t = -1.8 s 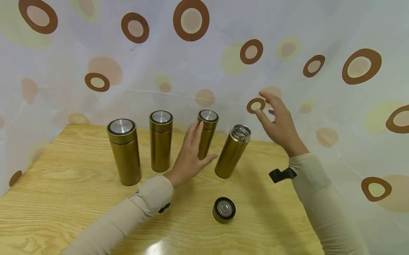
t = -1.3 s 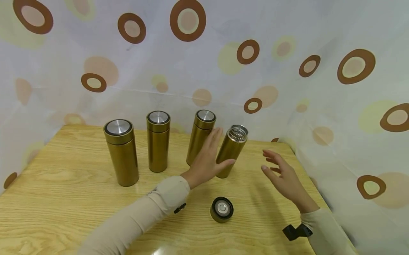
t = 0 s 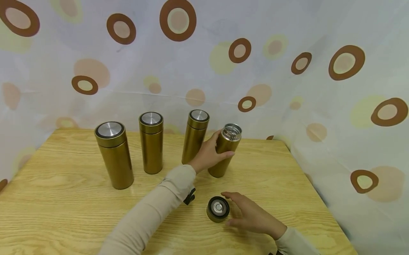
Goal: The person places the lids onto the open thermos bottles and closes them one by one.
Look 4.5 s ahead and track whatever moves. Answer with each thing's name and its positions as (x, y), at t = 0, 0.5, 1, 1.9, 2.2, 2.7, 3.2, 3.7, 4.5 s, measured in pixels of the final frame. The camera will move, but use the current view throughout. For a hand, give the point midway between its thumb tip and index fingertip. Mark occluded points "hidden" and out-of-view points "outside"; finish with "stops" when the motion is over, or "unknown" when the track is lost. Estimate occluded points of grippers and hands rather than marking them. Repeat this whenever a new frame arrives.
gold thermos lid with silver top: (218, 209) (218, 209) (221, 209) (245, 185) (253, 173) (256, 142) (242, 123) (236, 125) (233, 128)
right hand: (227, 204) (220, 205) (222, 205) (244, 181) (252, 168) (257, 136) (241, 119) (234, 124) (231, 127)

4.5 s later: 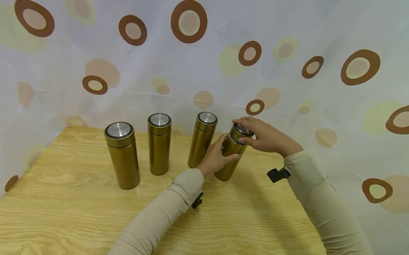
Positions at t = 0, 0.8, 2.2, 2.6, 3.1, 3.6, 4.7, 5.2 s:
right hand: (239, 131) (238, 130) (238, 129) (237, 122) (243, 131) (241, 132) (238, 128) (240, 129)

